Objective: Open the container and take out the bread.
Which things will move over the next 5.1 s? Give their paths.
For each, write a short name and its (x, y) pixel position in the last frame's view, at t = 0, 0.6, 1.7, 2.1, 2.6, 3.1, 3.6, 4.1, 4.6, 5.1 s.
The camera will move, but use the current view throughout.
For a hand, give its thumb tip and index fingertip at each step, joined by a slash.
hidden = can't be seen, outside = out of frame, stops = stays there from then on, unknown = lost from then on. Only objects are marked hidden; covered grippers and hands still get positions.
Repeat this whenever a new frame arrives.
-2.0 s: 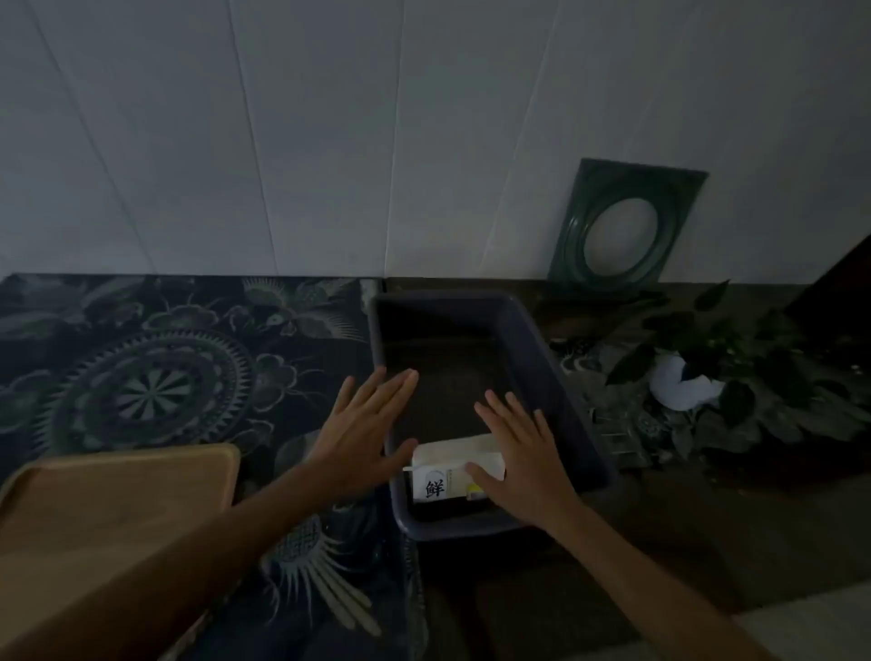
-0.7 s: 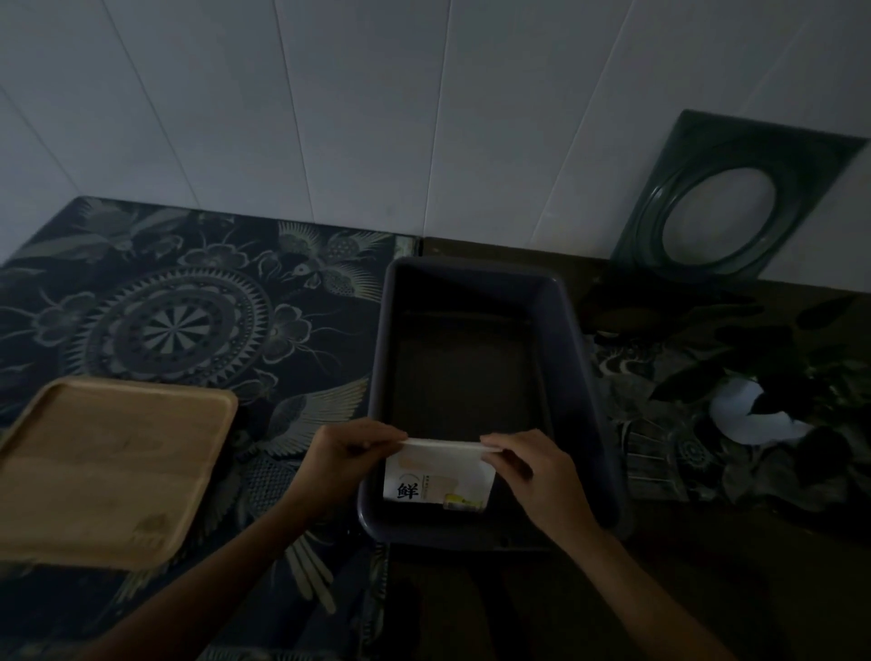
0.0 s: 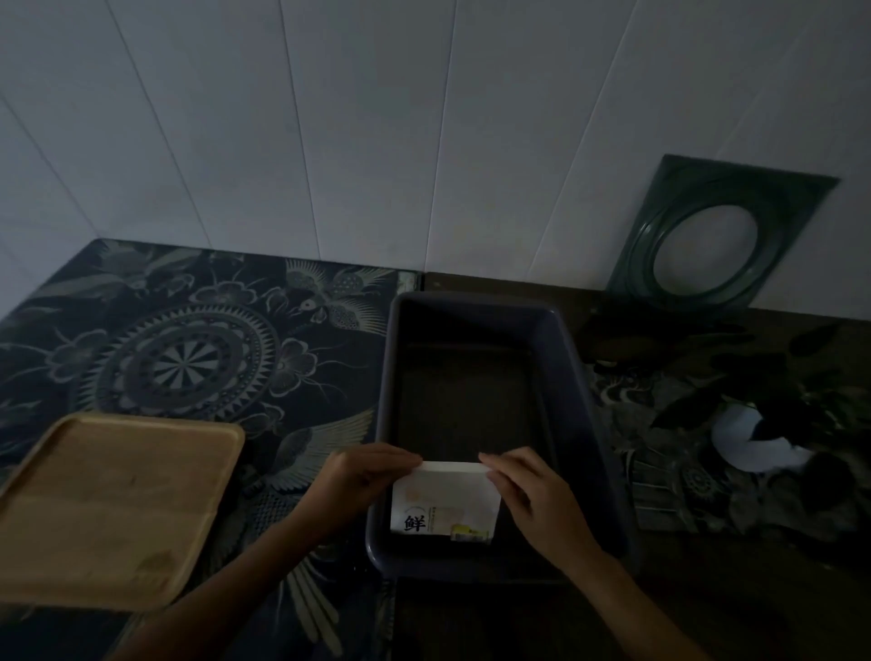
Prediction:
white paper bread bag: (444, 502) (446, 503) (439, 484) (445, 483) (444, 483) (446, 485) (446, 481) (447, 487) (449, 491) (451, 478)
left hand: (402, 471)/(420, 459) (399, 470)/(415, 457) (411, 445)/(412, 436) (418, 449)/(414, 417) (398, 462)/(417, 425) (403, 464)/(417, 427) (413, 462)/(420, 420) (411, 486)/(422, 433) (409, 468)/(419, 432) (418, 459)/(423, 425)
right hand: (493, 474)/(482, 454) (492, 462)/(485, 469) (448, 501)/(447, 499) (464, 539)/(459, 533) (457, 536)/(457, 526) (429, 522)/(427, 504) (418, 516)/(423, 473) (409, 504)/(421, 468) (411, 501)/(416, 475) (426, 482)/(430, 474)

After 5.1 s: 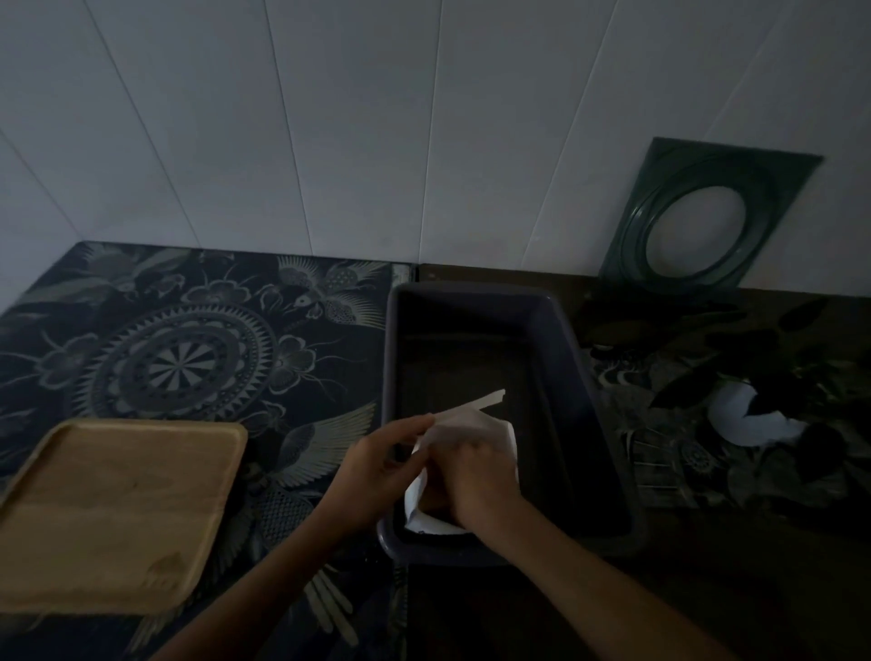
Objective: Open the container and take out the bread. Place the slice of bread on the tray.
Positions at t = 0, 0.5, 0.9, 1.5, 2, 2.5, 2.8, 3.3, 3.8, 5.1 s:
white paper bread bag: (460, 465) (456, 471) (465, 485) stops
slice of bread: hidden (455, 474) (467, 436) (471, 379) (394, 410) (226, 442) (149, 466) (119, 511) (136, 542) (129, 543)
left hand: (428, 447)/(431, 414) (435, 463)/(435, 410) (439, 482)/(435, 403) (447, 423)/(432, 364) (353, 421)/(356, 381) (171, 444)/(200, 411) (89, 454)/(132, 441) (66, 502)/(98, 501) (93, 559)/(106, 551) (97, 523)/(110, 528)
right hand: (435, 471)/(438, 462) (465, 479)/(442, 429) (483, 441)/(467, 388) (484, 382)/(470, 319) (408, 403)/(394, 355) (244, 436)/(273, 394) (173, 455)/(210, 437) (166, 499)/(182, 478) (169, 516)/(183, 505) (171, 534)/(191, 524)

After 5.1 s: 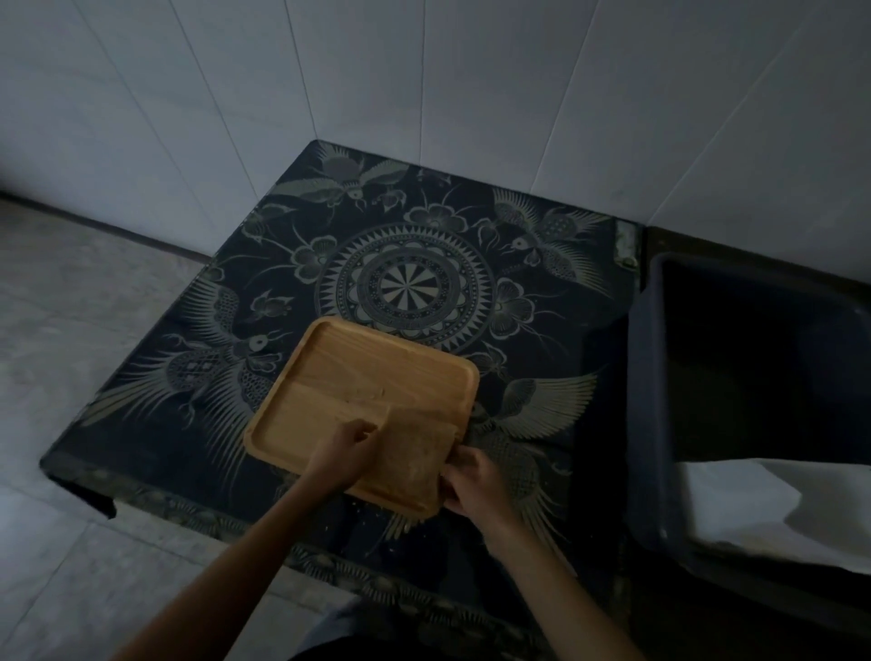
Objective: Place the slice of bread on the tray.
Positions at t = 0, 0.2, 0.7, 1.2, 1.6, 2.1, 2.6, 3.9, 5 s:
slice of bread: (410, 455) (408, 454) (404, 439) (326, 403) (305, 415) (294, 418) (299, 422) stops
left hand: (381, 427)/(378, 431) (384, 430)/(384, 429) (373, 429)/(376, 429) (300, 393)/(301, 390) (273, 403)/(279, 401) (279, 390)/(250, 406) (272, 389)/(262, 416) (352, 383)/(355, 402) (377, 445)/(378, 441)
right hand: (439, 457)/(447, 451) (431, 458)/(443, 448) (424, 434)/(440, 423) (341, 399)/(364, 392) (316, 406)/(334, 404) (319, 403)/(318, 410) (319, 408)/(332, 415) (426, 417)/(422, 414) (423, 468)/(432, 470)

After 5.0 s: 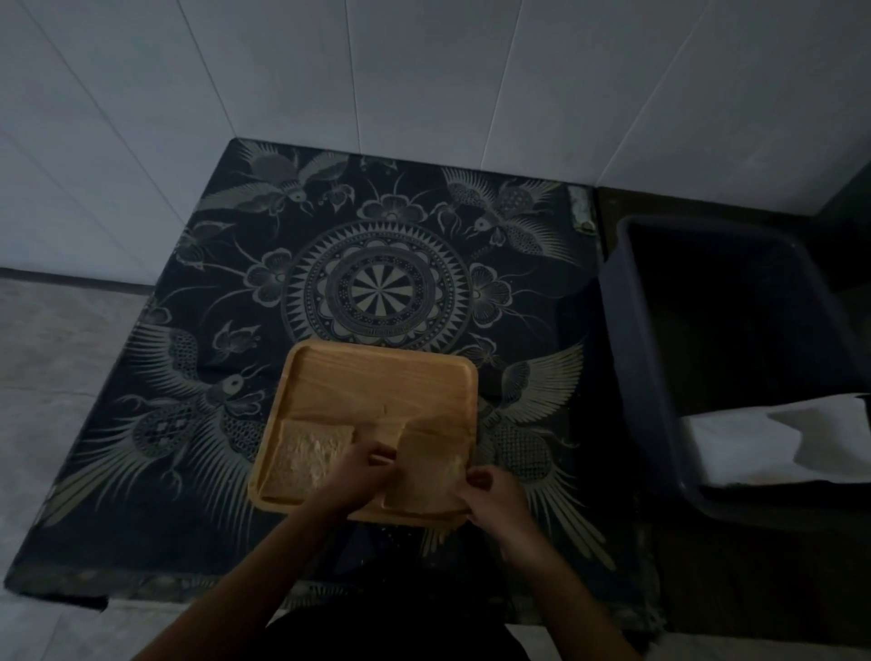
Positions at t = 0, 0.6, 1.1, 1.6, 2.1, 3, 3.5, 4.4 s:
slice of bread: (429, 472) (372, 416) (322, 381) stops
left hand: (398, 468)/(395, 462) (343, 411)/(348, 408) (294, 377)/(302, 370) (288, 383)/(295, 377) (287, 381)/(294, 376) (367, 419)/(372, 414) (405, 467)/(399, 451) (397, 480)/(392, 461)
right hand: (448, 479)/(457, 479) (394, 419)/(406, 414) (344, 385)/(354, 378) (347, 392)/(365, 372) (345, 392)/(363, 368) (451, 419)/(451, 415) (458, 468)/(463, 464) (450, 474)/(458, 464)

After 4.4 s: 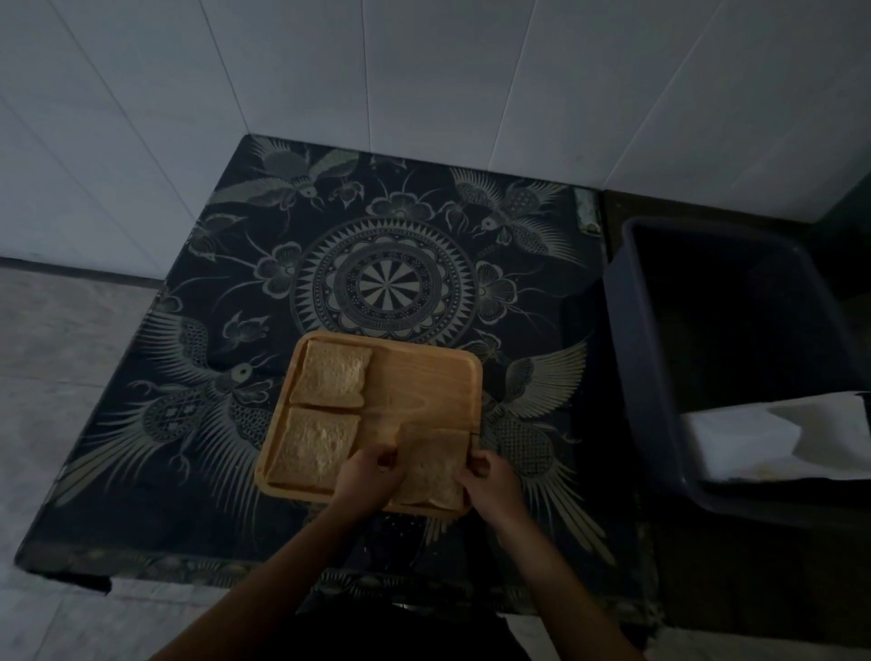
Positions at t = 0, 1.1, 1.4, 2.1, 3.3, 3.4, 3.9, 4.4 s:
slice of bread: (431, 466) (439, 392) stops
left hand: (402, 469)/(396, 451) (407, 389)/(406, 383) (406, 385)/(405, 380) (406, 385)/(403, 381) (407, 426)/(398, 411) (408, 427)/(399, 411) (407, 429)/(405, 412) (401, 420)/(394, 393)
right hand: (454, 465)/(461, 456) (464, 389)/(471, 383) (461, 387)/(467, 379) (459, 391)/(468, 383) (456, 445)/(465, 430) (456, 448)/(462, 432) (457, 448)/(463, 428) (468, 421)/(474, 410)

